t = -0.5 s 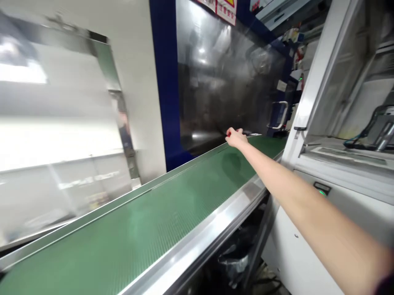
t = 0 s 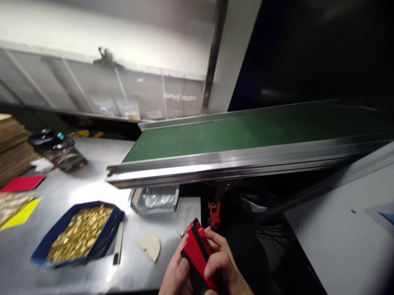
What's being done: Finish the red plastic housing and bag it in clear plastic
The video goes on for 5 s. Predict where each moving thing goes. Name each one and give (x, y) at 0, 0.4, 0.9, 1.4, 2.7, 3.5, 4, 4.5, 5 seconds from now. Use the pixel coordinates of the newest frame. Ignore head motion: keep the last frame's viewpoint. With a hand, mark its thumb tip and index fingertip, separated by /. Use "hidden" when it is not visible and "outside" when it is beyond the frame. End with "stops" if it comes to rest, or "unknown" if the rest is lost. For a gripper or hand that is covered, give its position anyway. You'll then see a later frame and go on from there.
red and black plastic housing: (199, 256) outside outside outside outside outside outside outside outside
small metal clippers: (183, 234) (183, 234) (183, 234) (183, 234) (183, 234) (183, 234) (189, 239) (200, 261) outside
left hand: (182, 261)/(197, 239) (194, 293)/(200, 276) outside/(197, 292) outside outside outside outside outside outside
right hand: outside/(204, 277) outside outside outside outside outside (188, 247)/(191, 235) (201, 263)/(203, 261) outside

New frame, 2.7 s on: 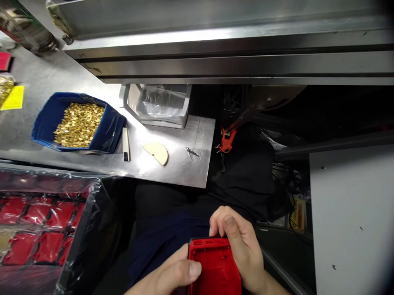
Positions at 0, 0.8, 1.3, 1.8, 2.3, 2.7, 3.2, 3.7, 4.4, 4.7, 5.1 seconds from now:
red and black plastic housing: (213, 269) (210, 263) (206, 269) (196, 275) (199, 263) (195, 263) (194, 263) (202, 265) (195, 263) stops
small metal clippers: (191, 152) (191, 152) (191, 152) (205, 172) (206, 225) (188, 244) (187, 242) (195, 232) (194, 238) (191, 239) (190, 239)
left hand: (201, 264)/(221, 257) (197, 250)/(215, 246) (189, 261)/(202, 214) outside/(204, 223) (182, 258)/(202, 216) (190, 267)/(203, 214) (193, 271)/(206, 212) (190, 249)/(208, 217) (189, 264)/(206, 213) (192, 268)/(206, 212) (191, 271)/(205, 213)
right hand: (226, 217)/(219, 241) (226, 215)/(216, 236) (190, 159)/(195, 150) (203, 174)/(205, 172) (219, 228)/(206, 216) (203, 254)/(194, 243) (200, 253)/(193, 236) (208, 240)/(197, 230) (204, 249)/(199, 241) (200, 247)/(197, 242) (203, 243)/(195, 238)

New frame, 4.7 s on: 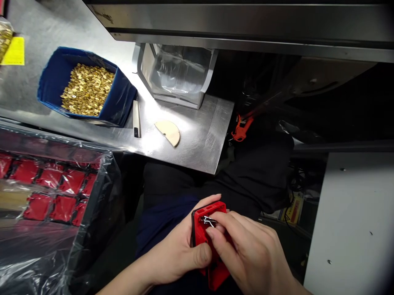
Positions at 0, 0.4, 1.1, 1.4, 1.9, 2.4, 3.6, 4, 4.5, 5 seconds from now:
red and black plastic housing: (211, 244) (210, 244) (197, 218) (193, 220) (195, 207) (198, 209) (199, 206) (194, 204) (197, 204) (194, 214)
small metal clippers: (209, 221) (207, 221) (208, 142) (201, 136) stops
left hand: (212, 250)/(219, 197) (211, 253)/(219, 197) (218, 231)/(199, 184) (206, 215)/(194, 188) (196, 187)/(195, 178) (191, 185)/(195, 177) (205, 213)/(206, 190) (192, 199)/(196, 183) (192, 177)/(203, 180) (196, 185)/(207, 184)
right hand: (215, 230)/(211, 224) (218, 226)/(209, 220) (206, 145)/(206, 142) (201, 142)/(205, 137) (196, 235)/(196, 235) (200, 234)/(210, 242) (209, 199)/(205, 214) (206, 214)/(206, 217) (201, 213)/(203, 221) (200, 202)/(199, 211)

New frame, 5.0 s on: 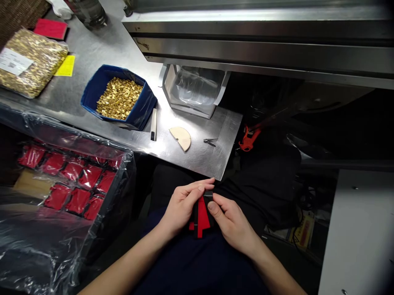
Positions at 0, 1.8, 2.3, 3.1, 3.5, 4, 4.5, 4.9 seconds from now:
red and black plastic housing: (201, 214) (222, 195) (178, 209) (165, 209) (167, 205) (170, 204) stops
cream half-round sponge pad: (181, 138) (181, 138) (181, 138) (186, 149) (201, 177) (200, 189) (192, 198) (177, 199)
left hand: (205, 186)/(215, 187) (202, 226)/(197, 178) (158, 182)/(189, 175) (153, 186)/(171, 184) (156, 183)/(172, 181) (159, 181)/(177, 180) (161, 180)/(178, 180) (166, 179)/(181, 181)
right hand: (208, 203)/(206, 212) (228, 190)/(222, 190) (194, 196)/(184, 209) (183, 153)/(184, 145) (196, 174)/(196, 170) (197, 189)/(199, 179) (193, 204)/(189, 198) (179, 205)/(183, 203)

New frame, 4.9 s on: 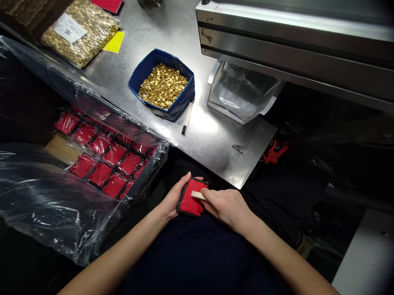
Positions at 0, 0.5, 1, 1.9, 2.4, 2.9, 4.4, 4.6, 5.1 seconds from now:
red and black plastic housing: (193, 197) (194, 200) (195, 199) (194, 199) (196, 197) (194, 195) (199, 199) stops
cream half-round sponge pad: (199, 196) (196, 208) (202, 203) (198, 206) (207, 203) (209, 195) (213, 146) stops
orange air blow gun: (274, 152) (274, 152) (274, 152) (274, 152) (274, 152) (274, 152) (277, 172) (259, 210) (245, 215)
left hand: (191, 173)/(203, 178) (194, 174)/(205, 180) (196, 175)/(205, 181) (197, 174)/(205, 181) (198, 173)/(206, 181) (199, 173)/(206, 180) (193, 186)/(201, 178) (199, 194)/(200, 177) (201, 198)/(200, 177)
right hand: (204, 203)/(205, 201) (203, 208)/(206, 208) (203, 206)/(206, 206) (204, 205)/(205, 203) (207, 205)/(208, 204) (210, 206)/(212, 203) (277, 171)/(267, 162) (266, 208)/(258, 199) (253, 219)/(256, 216)

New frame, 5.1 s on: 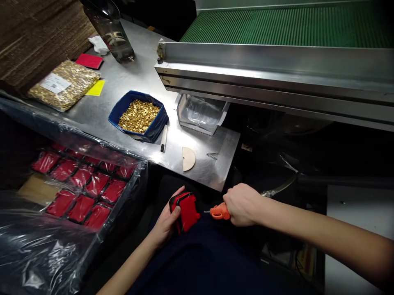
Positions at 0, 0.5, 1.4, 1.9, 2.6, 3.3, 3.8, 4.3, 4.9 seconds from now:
red and black plastic housing: (186, 212) (202, 207) (192, 205) (189, 205) (208, 185) (214, 183) (212, 169) stops
orange air blow gun: (221, 211) (241, 206) (256, 169) (243, 156) (247, 149) stops
small clear plastic bag: hidden hidden hidden hidden hidden hidden hidden (201, 110) (200, 155)
left hand: (180, 205)/(182, 189) (211, 226)/(202, 181) (194, 199)/(200, 186) (186, 191)/(192, 184) (204, 168)/(212, 169) (212, 171)/(210, 171) (208, 112)/(205, 113) (205, 106)/(203, 113) (205, 130)/(201, 140)
right hand: (231, 215)/(234, 213) (258, 204)/(261, 206) (249, 171)/(245, 163) (243, 156)/(241, 148) (288, 189)/(279, 182) (215, 186)/(208, 185) (221, 181)/(223, 175) (241, 177)/(232, 179) (213, 143)/(218, 153)

